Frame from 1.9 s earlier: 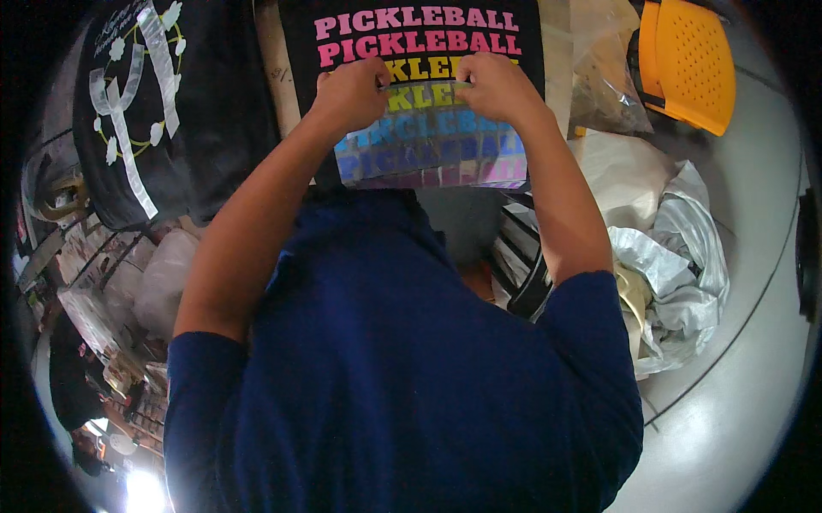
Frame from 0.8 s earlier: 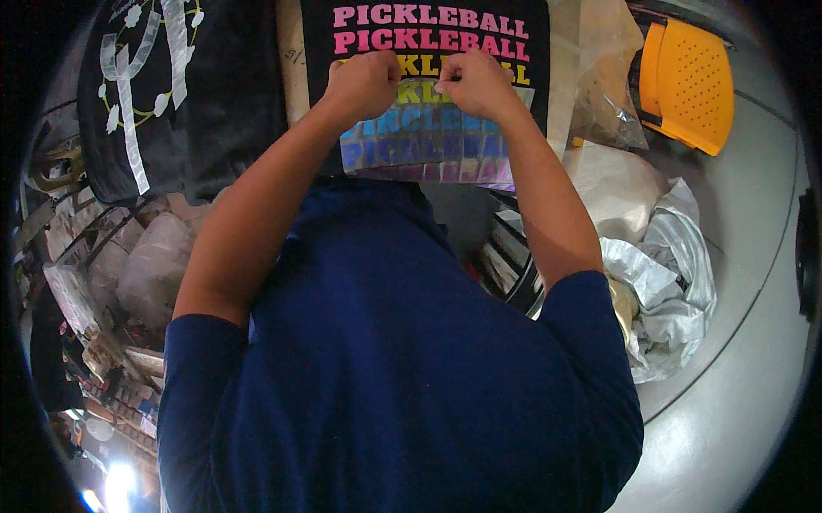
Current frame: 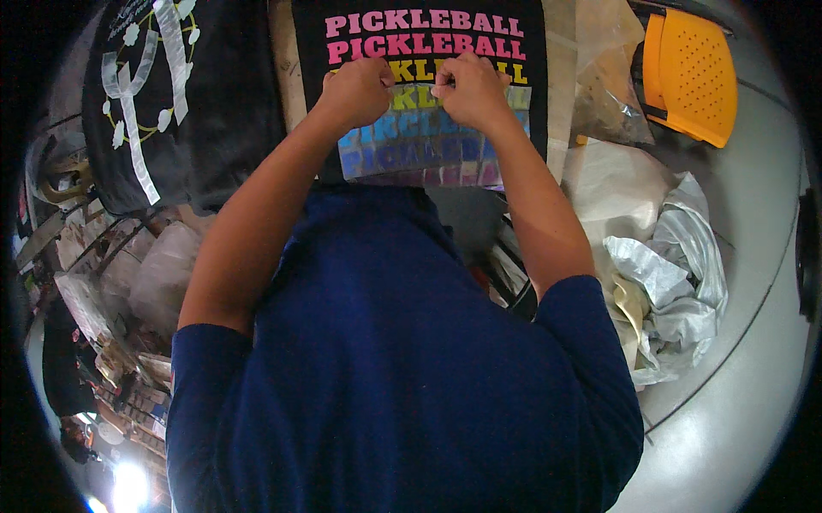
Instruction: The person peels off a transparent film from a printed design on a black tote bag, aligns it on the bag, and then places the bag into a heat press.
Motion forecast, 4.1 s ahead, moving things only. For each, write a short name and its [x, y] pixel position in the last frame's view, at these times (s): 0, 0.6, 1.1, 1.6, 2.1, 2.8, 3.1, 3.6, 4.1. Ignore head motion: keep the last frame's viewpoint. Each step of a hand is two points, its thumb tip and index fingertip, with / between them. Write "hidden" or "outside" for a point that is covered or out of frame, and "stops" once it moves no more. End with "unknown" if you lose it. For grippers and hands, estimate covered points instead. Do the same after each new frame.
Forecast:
transparent film strip: [419, 97] [420, 96] [436, 95] [442, 92] [428, 89] [435, 91] [430, 91] [430, 92] [416, 93]
left hand: [385, 91]/[384, 80] [389, 98]/[401, 87] [388, 91]/[406, 81] [400, 95]/[401, 87] [390, 90]/[380, 84] [399, 90]/[389, 89] [394, 90]/[384, 88] [391, 80]/[392, 79] [395, 85]/[399, 80]
right hand: [439, 92]/[442, 86] [435, 91]/[438, 82] [502, 99]/[521, 81] [501, 105]/[525, 91] [495, 106]/[518, 91] [493, 106]/[517, 91] [494, 105]/[518, 91] [493, 105]/[518, 90] [434, 90]/[423, 75]

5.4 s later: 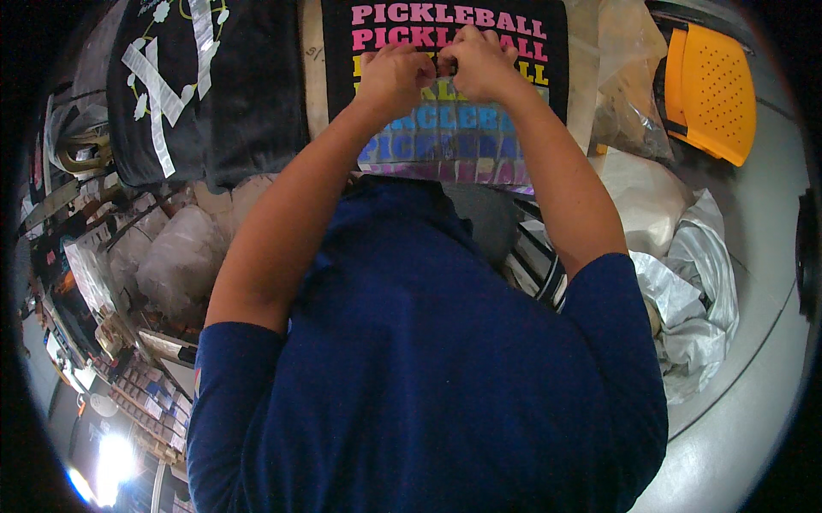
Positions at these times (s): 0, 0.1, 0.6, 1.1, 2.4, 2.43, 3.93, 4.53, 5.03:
black pickleball tote bag: [447, 80] [447, 80] [447, 80] [447, 80] [447, 80] [447, 80] [439, 81] [430, 63] [430, 68]
transparent film strip: [439, 87] [440, 89] [438, 87] [446, 89] [450, 87] [451, 87] [188, 50] [175, 43] [175, 43]
transparent film strip: [447, 117] [447, 117] [447, 117] [447, 117] [447, 117] [447, 117] [447, 117] [447, 117] [464, 81]
left hand: [425, 79]/[425, 73] [424, 78]/[425, 74] [428, 76]/[426, 76] [435, 83]/[426, 83] [442, 76]/[443, 77] [444, 75]/[444, 77] [158, 88]/[156, 85] [351, 120]/[354, 90] [348, 122]/[350, 91]
right hand: [457, 78]/[446, 73] [457, 77]/[445, 73] [459, 78]/[441, 68] [482, 65]/[472, 55] [534, 108]/[545, 91] [534, 108]/[545, 91] [440, 119]/[479, 91] [401, 82]/[404, 64] [389, 73]/[391, 60]

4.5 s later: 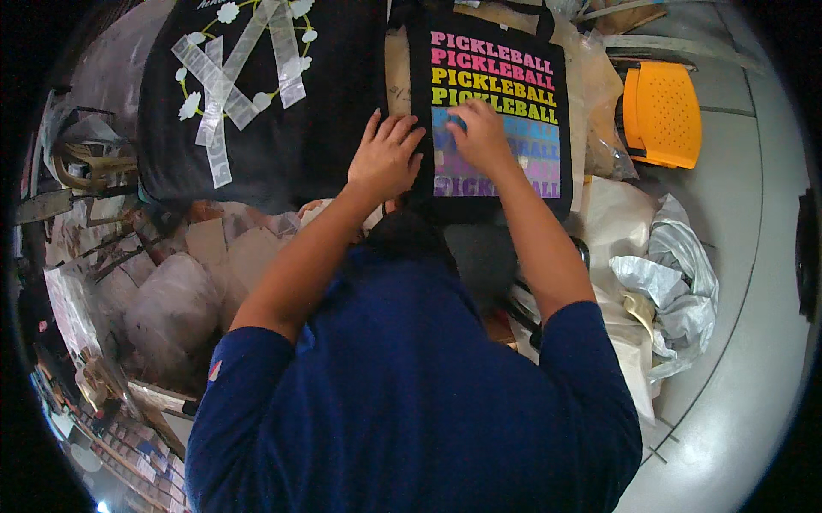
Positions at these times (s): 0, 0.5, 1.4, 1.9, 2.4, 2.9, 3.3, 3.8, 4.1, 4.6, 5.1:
transparent film strip: [503, 127] [510, 128] [458, 124] [468, 119] [459, 116] [469, 103] [480, 103] [487, 112] [491, 112] [480, 104] [498, 103]
left hand: [416, 155]/[422, 130] [414, 156]/[419, 130] [413, 157]/[418, 130] [422, 151]/[436, 128] [428, 139]/[449, 122] stops
right hand: [451, 127]/[454, 113] [439, 119]/[442, 109] [462, 132]/[466, 123] [472, 117]/[471, 111] [455, 129]/[461, 125] [473, 114]/[476, 115] [485, 107]/[487, 108] [494, 118]/[497, 121] [499, 119]/[502, 120] [486, 104]/[490, 104] [507, 99]/[510, 101]

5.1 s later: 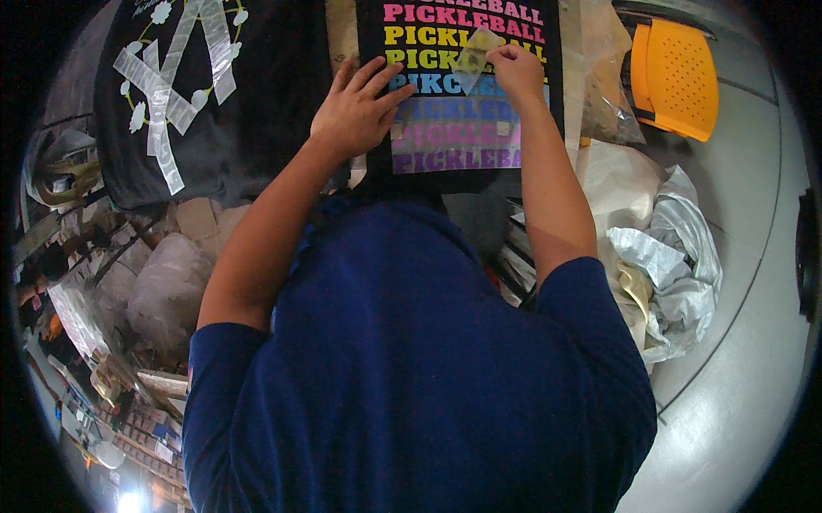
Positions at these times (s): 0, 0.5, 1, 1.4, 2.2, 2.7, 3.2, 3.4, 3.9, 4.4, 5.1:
transparent film strip: [475, 59] [498, 82] [462, 85] [458, 86] [464, 86] [469, 86] [457, 84] [445, 85] [435, 88] [431, 83] [449, 86]
left hand: [392, 106]/[412, 85] [397, 103]/[414, 83] [455, 52]/[442, 69] [436, 85]/[429, 85] [432, 82]/[435, 68] [439, 77]/[441, 71] [443, 74]/[430, 72] [448, 73]/[433, 77] [451, 72]/[432, 74] [432, 71]/[423, 66] [451, 72]/[437, 69]
right hand: [488, 53]/[493, 55] [505, 89]/[505, 91] [526, 119]/[534, 109] [522, 118]/[533, 105] [726, 293]/[734, 282] [721, 331]/[737, 319] [531, 110]/[534, 86] [499, 111]/[503, 87] [493, 112]/[498, 87] [496, 112]/[501, 87] [500, 108]/[513, 82]

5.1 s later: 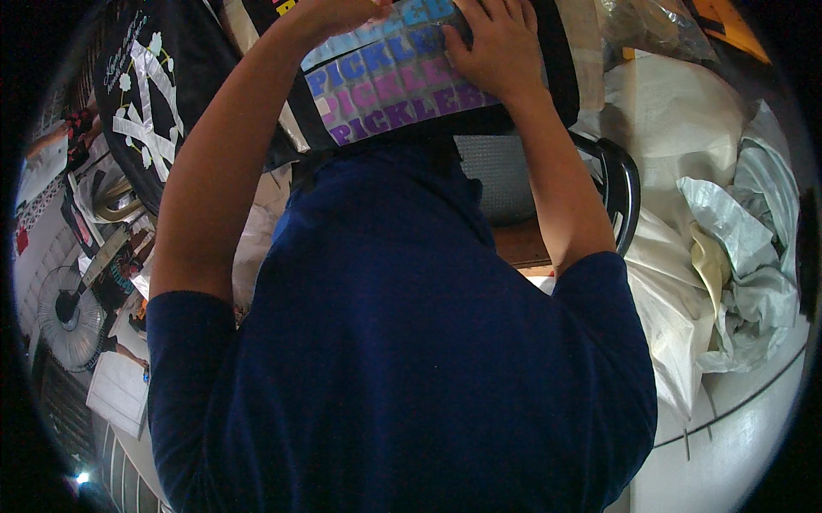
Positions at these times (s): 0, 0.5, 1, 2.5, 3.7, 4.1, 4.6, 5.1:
transparent film strip: [392, 24] [400, 21] [395, 26] [429, 13] [402, 21] [402, 18] [406, 17] [425, 14]
left hand: [381, 9]/[372, 12] [401, 2]/[389, 5] [395, 6]/outside outside outside outside outside outside
right hand: [455, 30]/outside [488, 15]/outside [484, 15]/outside [509, 1]/outside outside [507, 2]/outside outside outside

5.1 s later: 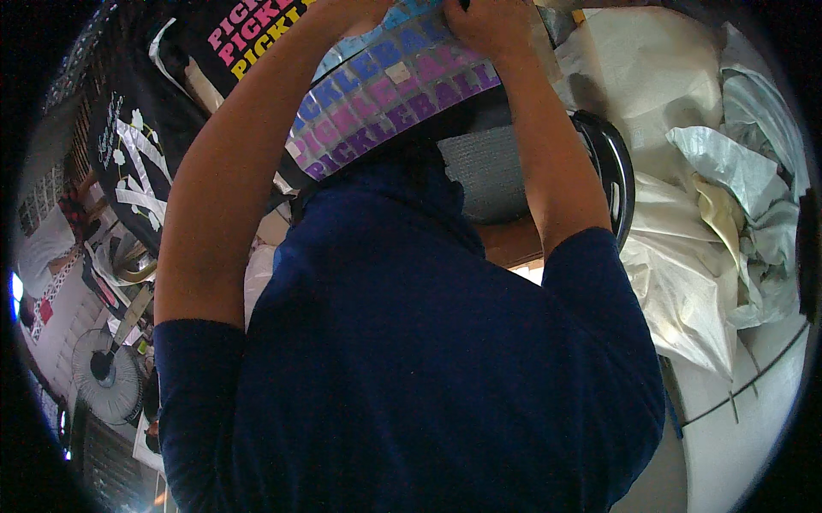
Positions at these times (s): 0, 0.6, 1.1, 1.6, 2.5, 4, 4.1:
transparent film strip: [370, 36] [372, 37] [402, 15] [415, 13] [360, 48] [159, 197] [159, 197]
left hand: [372, 8]/[377, 2] [382, 9]/[389, 8] outside outside [380, 15]/[381, 5] [291, 133]/[274, 109] [291, 133]/[274, 109]
right hand: outside outside outside outside outside [316, 99]/[315, 85] [316, 99]/[315, 84]

